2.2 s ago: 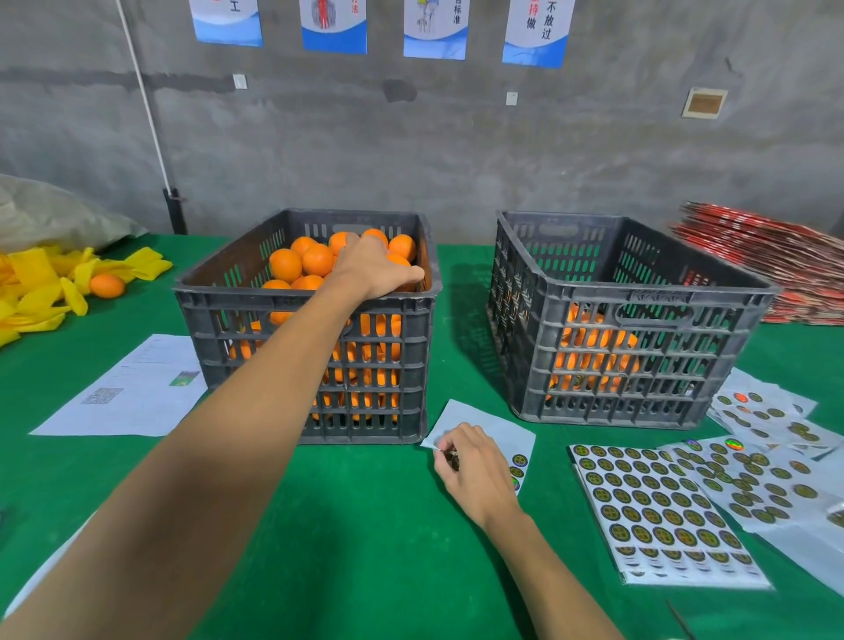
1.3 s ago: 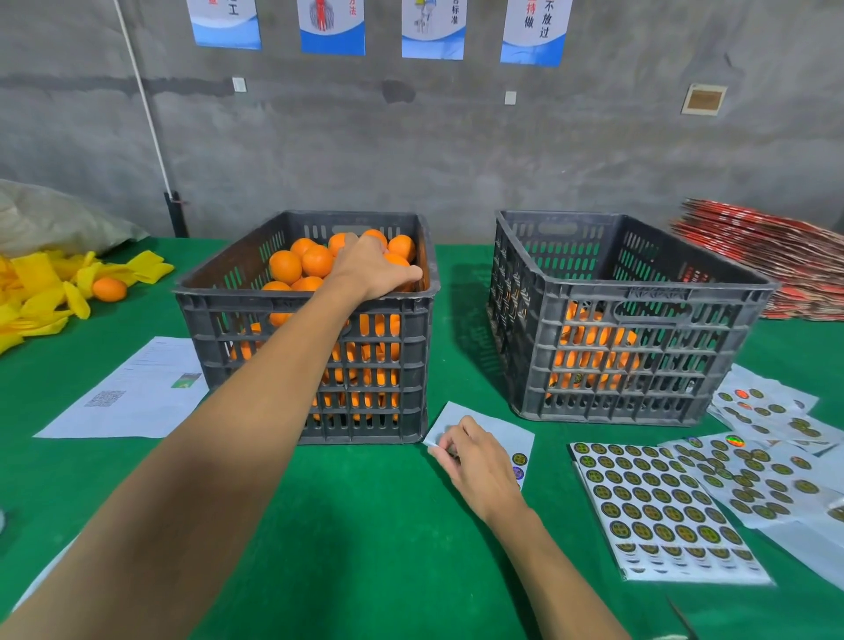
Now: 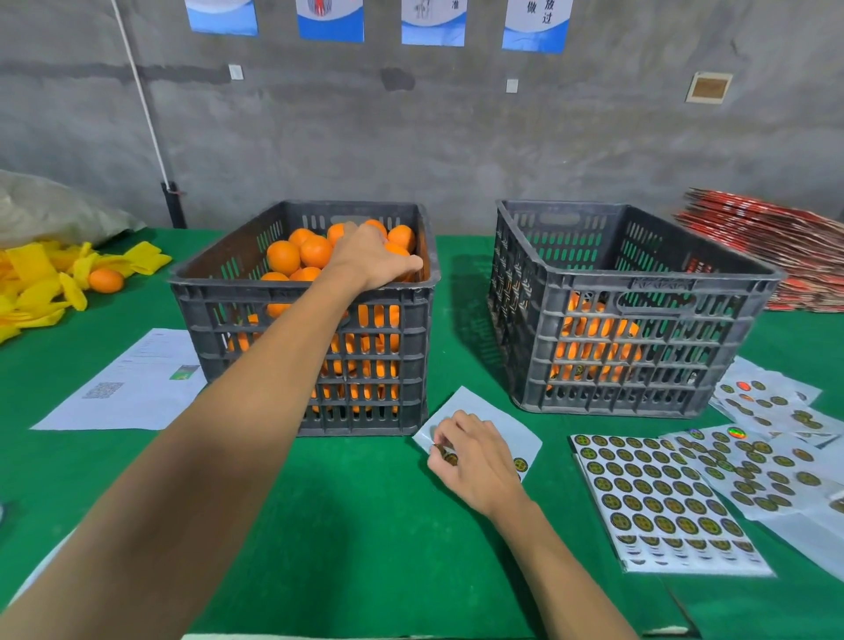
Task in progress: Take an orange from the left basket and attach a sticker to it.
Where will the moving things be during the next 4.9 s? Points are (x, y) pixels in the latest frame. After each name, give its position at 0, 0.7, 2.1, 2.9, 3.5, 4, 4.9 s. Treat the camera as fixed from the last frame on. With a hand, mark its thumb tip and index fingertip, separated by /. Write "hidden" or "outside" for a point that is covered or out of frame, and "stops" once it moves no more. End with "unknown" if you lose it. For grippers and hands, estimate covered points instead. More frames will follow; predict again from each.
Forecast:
partly used white sticker sheet: (477, 439) (478, 444) (479, 444) (467, 448) (470, 424) (477, 421) (475, 417)
left hand: (416, 266)/(383, 264) (447, 387)/(450, 383) (438, 457)/(428, 455) (498, 484)/(473, 434) (474, 425)/(471, 418) (460, 409)/(474, 415) (464, 393)/(470, 400)
right hand: (435, 446)/(440, 446) (455, 446)/(443, 426) (459, 447)/(446, 426) (508, 450)/(512, 431) (487, 409)/(482, 435) (493, 409)/(488, 432) (469, 404)/(468, 407)

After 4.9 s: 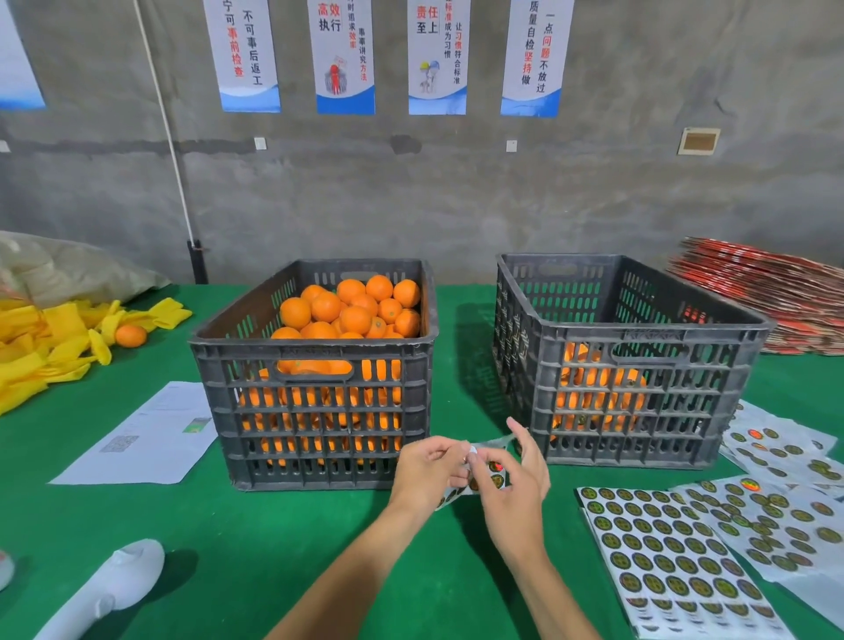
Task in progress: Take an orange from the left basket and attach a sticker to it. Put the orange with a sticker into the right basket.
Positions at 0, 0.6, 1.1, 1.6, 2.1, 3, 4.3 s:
orange: hidden hidden hidden hidden (413, 250) (477, 420) (563, 290)
round holographic sticker: (472, 451) (476, 454) (473, 456) (477, 446) (482, 434) (486, 403) hidden
left hand: (465, 445)/(471, 451) (397, 285)/(406, 284) (394, 363)/(381, 354) (368, 351)/(362, 338) (427, 251)/(413, 222) (492, 408)/(484, 392) (364, 285)/(356, 273)
right hand: (470, 456)/(468, 460) (479, 456)/(478, 456) (477, 458)/(473, 452) (475, 463)/(478, 437) (499, 443)/(499, 419) (483, 445)/(511, 391) (559, 294)/(567, 269)

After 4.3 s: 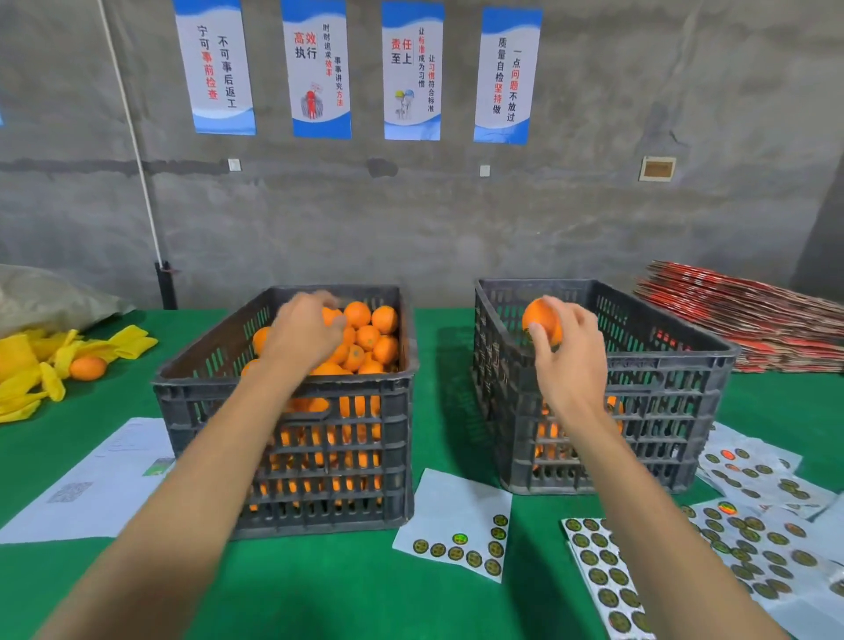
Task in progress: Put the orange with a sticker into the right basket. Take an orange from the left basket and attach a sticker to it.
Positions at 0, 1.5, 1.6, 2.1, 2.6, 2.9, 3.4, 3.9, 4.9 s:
partly used white sticker sheet: (456, 523) (454, 523) (453, 522) (459, 520) (468, 522) (475, 529) (471, 538) stops
orange: hidden (414, 338) (409, 334) (403, 333) (402, 334) (401, 335) (403, 335) (402, 336) (396, 326)
round holographic sticker: hidden hidden hidden hidden hidden hidden hidden (427, 531) (438, 340)
left hand: (341, 317)/(334, 305) (436, 352)/(408, 315) (431, 347)/(401, 312) (425, 343)/(392, 313) (424, 342)/(391, 313) (424, 343)/(391, 312) (425, 344)/(392, 314) (425, 345)/(393, 314) (411, 328)/(392, 290)
right hand: (538, 325)/(545, 300) (420, 548)/(422, 533) (420, 542)/(421, 538) (423, 539)/(425, 526) (424, 536)/(425, 518) (437, 523)/(433, 516) (420, 540)/(421, 546) (435, 522)/(433, 538) (441, 375)/(467, 326)

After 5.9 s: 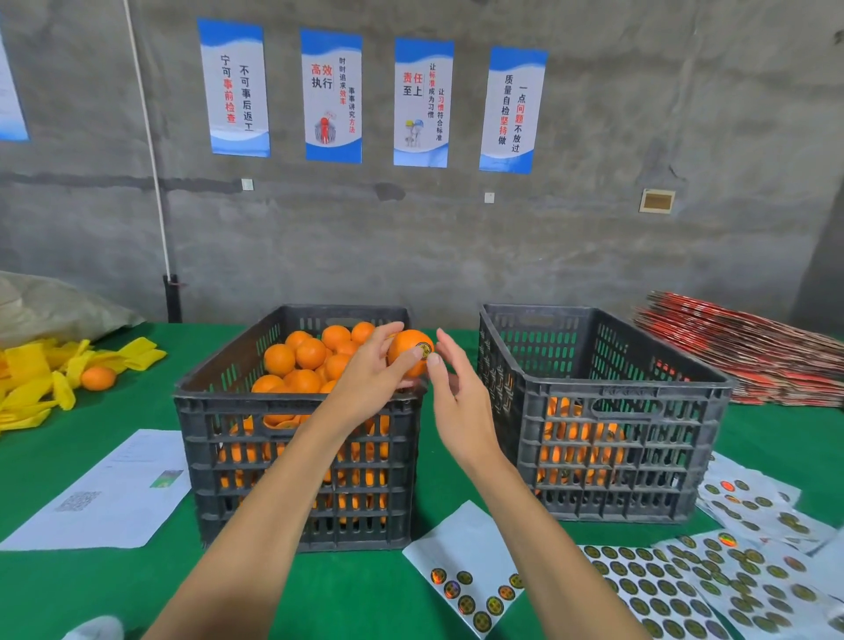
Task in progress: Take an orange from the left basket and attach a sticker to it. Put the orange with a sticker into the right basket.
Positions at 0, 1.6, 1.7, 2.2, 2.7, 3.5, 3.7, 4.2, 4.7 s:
partly used white sticker sheet: (473, 563) (473, 563) (473, 563) (469, 576) (478, 568) (486, 544) (472, 526) (461, 528) (461, 523)
orange: hidden hidden hidden (435, 356) (466, 467) (432, 552) (430, 560) stops
left hand: (420, 348)/(407, 321) (388, 394)/(355, 394) (392, 382)/(368, 376) (451, 376)/(435, 333) (478, 493)/(473, 440) (438, 518)/(445, 534) (453, 521)/(451, 537) (435, 517)/(440, 528) (440, 521)/(450, 532)
right hand: (434, 357)/(441, 329) (526, 387)/(517, 374) (516, 400)/(506, 386) (446, 513)/(443, 508) (433, 574)/(434, 570) (455, 527)/(451, 524) (452, 530)/(444, 527) (451, 536)/(448, 521) (449, 530)/(446, 531)

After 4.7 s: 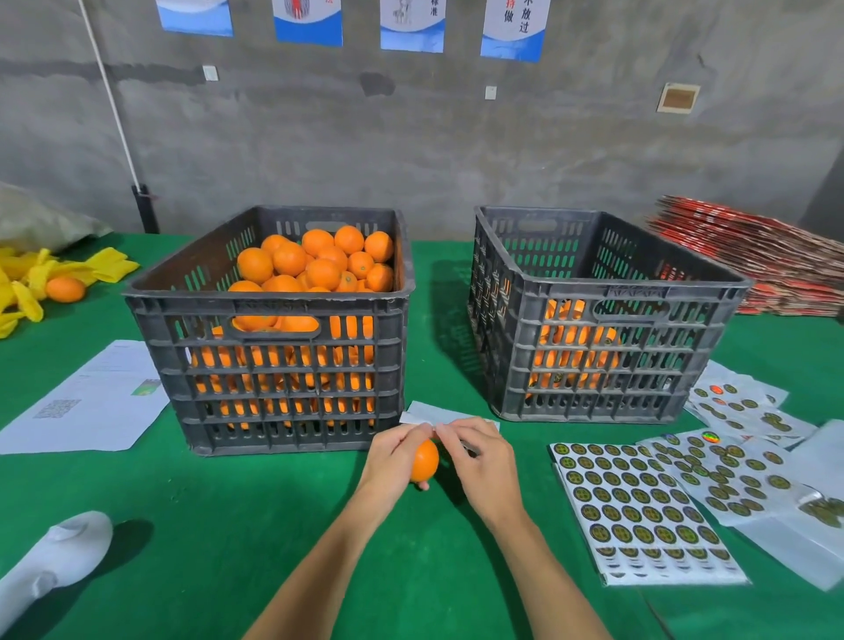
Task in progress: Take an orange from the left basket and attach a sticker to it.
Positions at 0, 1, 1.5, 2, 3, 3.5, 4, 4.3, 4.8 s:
orange: (419, 459) (424, 464) (421, 463) (414, 463) (521, 261) hidden hidden hidden hidden
round holographic sticker: hidden (437, 435) (464, 423) (485, 370) (535, 243) hidden hidden hidden hidden
left hand: (429, 423)/(440, 433) (435, 428)/(437, 464) (426, 427)/(442, 448) (403, 407)/(431, 446) (408, 274)/(411, 306) unknown
right hand: (438, 431)/(435, 432) (451, 435)/(447, 445) (471, 418)/(462, 432) (430, 437)/(430, 436) (512, 270)/(547, 244) (558, 270)/(552, 265) (561, 268)/(547, 284) (544, 283)/(545, 280) (455, 431)/(451, 417)

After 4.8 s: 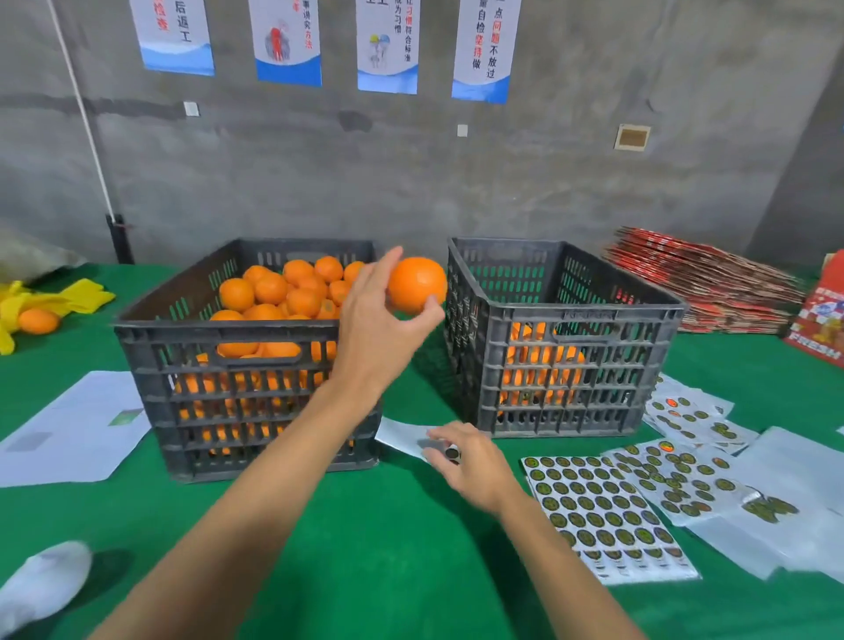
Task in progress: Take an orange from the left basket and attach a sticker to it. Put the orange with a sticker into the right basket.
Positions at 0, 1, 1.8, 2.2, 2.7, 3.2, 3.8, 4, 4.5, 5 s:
partly used white sticker sheet: (418, 441) (427, 451) (425, 464) (425, 464) (425, 464) (425, 464) (425, 464) (425, 464) (420, 465) (429, 456)
orange: (417, 285) (399, 444) (410, 448) (405, 446) (439, 313) (505, 265) (513, 293) (513, 293) hidden hidden
orange: hidden hidden hidden hidden hidden hidden hidden hidden (325, 255) (418, 459)
left hand: (431, 301)/(399, 250) (394, 438)/(400, 441) (404, 435)/(409, 424) (395, 435)/(409, 431) (418, 348)/(421, 323) (298, 318)/(291, 324) (295, 306)/(268, 303) (295, 320)/(270, 306) (346, 276)/(319, 226) (437, 480)/(420, 440)
right hand: (430, 448)/(427, 435) (418, 476)/(422, 477) (446, 429)/(445, 430) (403, 463)/(410, 432) (432, 349)/(460, 306) (504, 287)/(525, 263) (438, 372)/(439, 366) (442, 393)/(442, 387) (451, 442)/(450, 439) (422, 499)/(436, 491)

